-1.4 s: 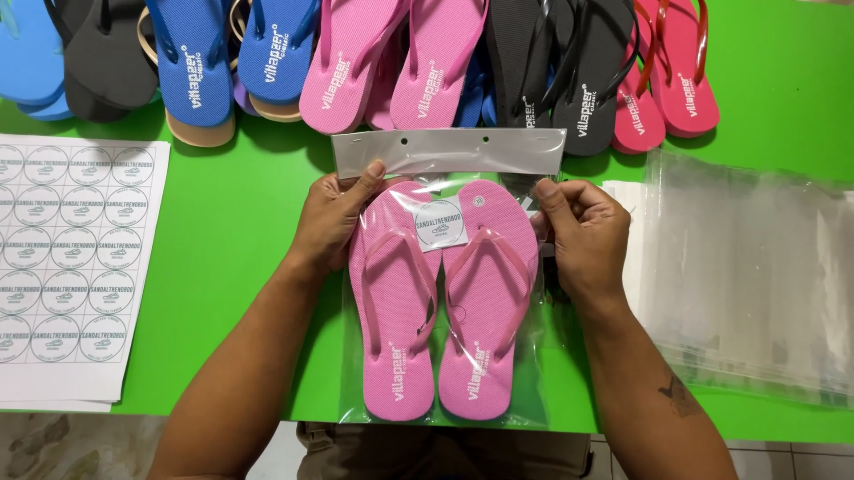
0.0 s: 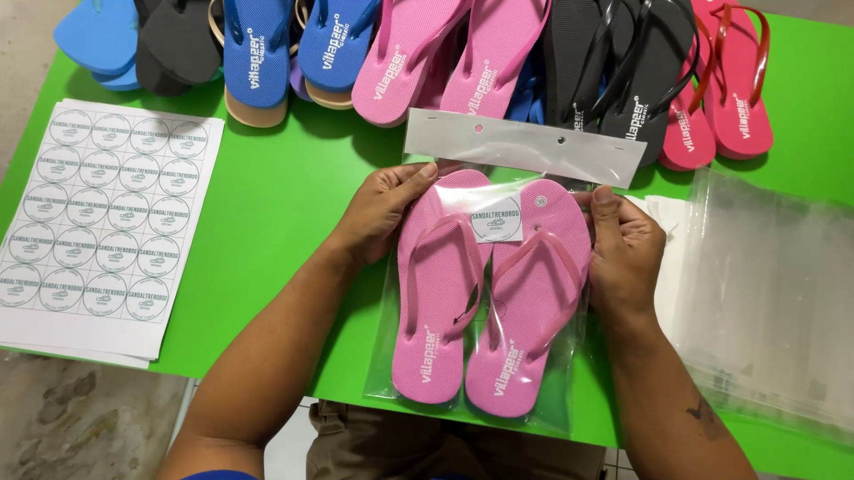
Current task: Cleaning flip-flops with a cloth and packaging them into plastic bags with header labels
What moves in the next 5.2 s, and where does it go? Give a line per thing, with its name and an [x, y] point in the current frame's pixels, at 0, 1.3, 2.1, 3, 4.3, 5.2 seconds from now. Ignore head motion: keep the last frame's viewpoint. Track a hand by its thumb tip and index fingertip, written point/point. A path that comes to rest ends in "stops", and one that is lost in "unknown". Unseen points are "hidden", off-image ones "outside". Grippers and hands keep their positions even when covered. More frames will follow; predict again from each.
bagged pair of pink flip-flops: [491, 280] [448, 189] [445, 159] outside outside outside
left hand: [442, 165]/[456, 174] [338, 96]/[366, 102] [299, 100]/[328, 97] [544, 262]/[550, 221] [565, 273]/[562, 229] [546, 229]/[545, 218]
right hand: [600, 185]/[571, 197] [702, 190]/[541, 185] [488, 261]/[491, 250] outside outside [556, 218]/[550, 204]

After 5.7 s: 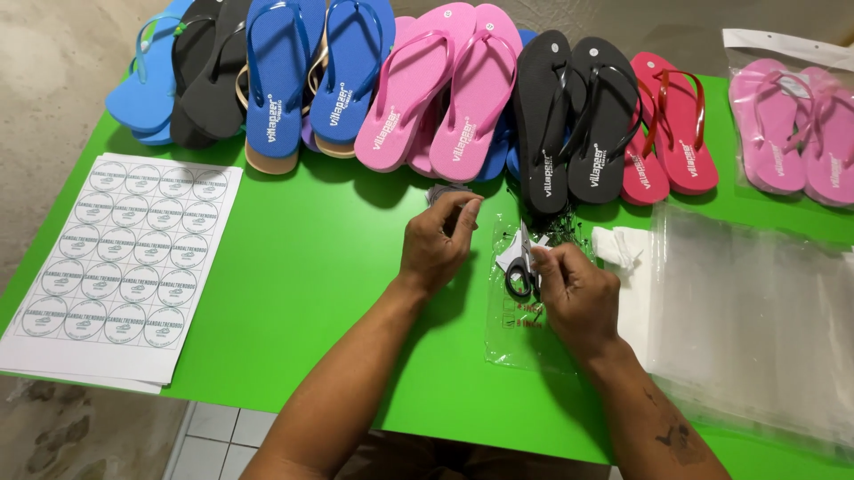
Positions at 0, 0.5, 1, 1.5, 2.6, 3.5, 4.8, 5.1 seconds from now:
single pink flip-flop: [414, 87] [414, 87] [414, 87] [441, 111] [470, 244] [484, 311] [510, 279] [516, 273]
crumpled white cloth: [618, 247] [618, 247] [618, 247] [618, 247] [618, 247] [618, 247] [584, 250] [575, 248]
left hand: [475, 202]/[481, 199] [366, 161]/[355, 180] [386, 161]/[384, 163] [487, 230]/[467, 210] [463, 200]/[460, 203] [516, 255]/[503, 271] [516, 248]/[524, 252] [527, 244]/[548, 249]
right hand: [538, 253]/[536, 268] [519, 262]/[534, 294] [504, 270]/[521, 299] [534, 260]/[545, 227] [486, 303]/[484, 290] [563, 233]/[545, 262] [564, 241]/[565, 229] [587, 231]/[569, 231]

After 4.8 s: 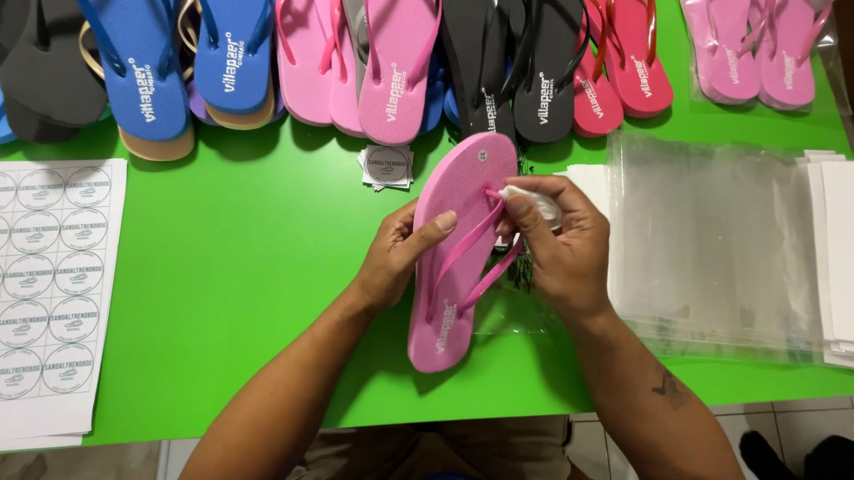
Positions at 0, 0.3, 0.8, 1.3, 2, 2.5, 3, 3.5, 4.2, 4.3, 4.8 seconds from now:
single pink flip-flop: [456, 248] [461, 241] [459, 251] [441, 234] [412, 215] [405, 210] [431, 233] [445, 253] [452, 255] [450, 256] [433, 237]
crumpled white cloth: [532, 205] [522, 204] [532, 203] [508, 221] [482, 224] [458, 245] [492, 224] [533, 202] [523, 213] [523, 215] [493, 234]
left hand: [456, 214]/[466, 216] [464, 210]/[492, 211] [470, 214]/[485, 235] [421, 183]/[447, 207] [378, 171]/[415, 184] [401, 198]/[402, 167] [425, 215]/[437, 190] [430, 209]/[458, 197] [446, 206]/[474, 218] [439, 202]/[470, 216] [405, 183]/[445, 194]
right hand: [508, 198]/[509, 183] [533, 183]/[514, 185] [534, 180]/[530, 179] [506, 194]/[503, 195] [469, 222]/[485, 205] [440, 242]/[443, 222] [472, 212]/[477, 204] [512, 188]/[525, 181] [524, 198]/[497, 197] [525, 200]/[496, 196] [498, 229]/[470, 219]

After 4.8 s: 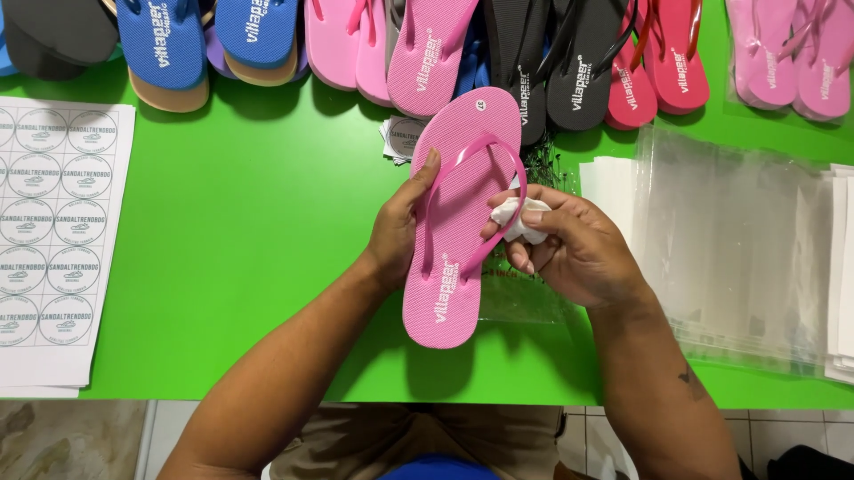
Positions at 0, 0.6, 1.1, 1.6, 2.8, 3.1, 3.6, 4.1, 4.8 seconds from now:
single pink flip-flop: [459, 216] [454, 212] [434, 192] [461, 215] [440, 205] [433, 199] [442, 198] [429, 197] [406, 183]
crumpled white cloth: [520, 219] [501, 235] [510, 216] [523, 203] [500, 218] [484, 233] [544, 127] [465, 158] [432, 214]
left hand: [437, 156]/[476, 173] [428, 151]/[469, 164] [408, 143]/[439, 145] [450, 165]/[475, 166] [410, 142]/[456, 154] [397, 137]/[457, 139] [409, 151]/[457, 145] [405, 151]/[434, 132] [376, 141]/[404, 155]
right hand: [527, 214]/[498, 200] [503, 242]/[479, 224] [500, 218]/[510, 197] [513, 197]/[514, 187] [488, 220]/[496, 205] [480, 235]/[470, 222] [531, 134]/[533, 110] [456, 156]/[437, 133] [420, 224]/[412, 223]

